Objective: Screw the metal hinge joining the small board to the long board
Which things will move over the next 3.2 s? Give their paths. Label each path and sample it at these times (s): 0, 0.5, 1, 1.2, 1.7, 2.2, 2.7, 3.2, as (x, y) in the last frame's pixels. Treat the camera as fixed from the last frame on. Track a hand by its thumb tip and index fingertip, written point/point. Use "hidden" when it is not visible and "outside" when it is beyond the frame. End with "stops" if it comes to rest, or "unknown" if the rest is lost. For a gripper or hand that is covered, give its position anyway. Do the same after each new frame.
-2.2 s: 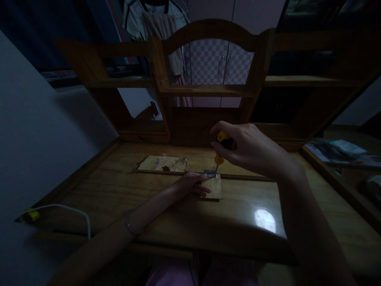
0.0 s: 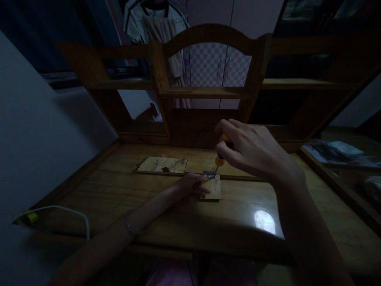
right hand: (220, 140)/(223, 137) (219, 144)/(216, 134) (219, 144)/(217, 135) (220, 145)/(221, 133) (222, 146)/(221, 132) (222, 146)/(218, 130) (220, 145)/(217, 132) (217, 142)/(221, 132)

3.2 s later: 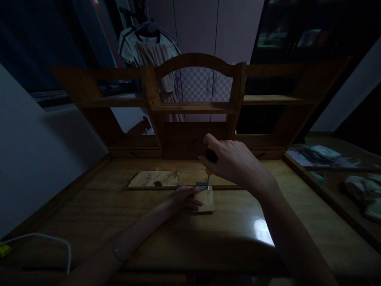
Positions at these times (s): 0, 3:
yellow and black screwdriver: (210, 165) outside
long wooden board: (188, 180) (277, 178)
small wooden board: (204, 201) (283, 197)
metal hinge: (202, 186) (279, 183)
left hand: (199, 188)/(202, 192) (263, 186)/(257, 164)
right hand: (204, 156)/(207, 146) outside

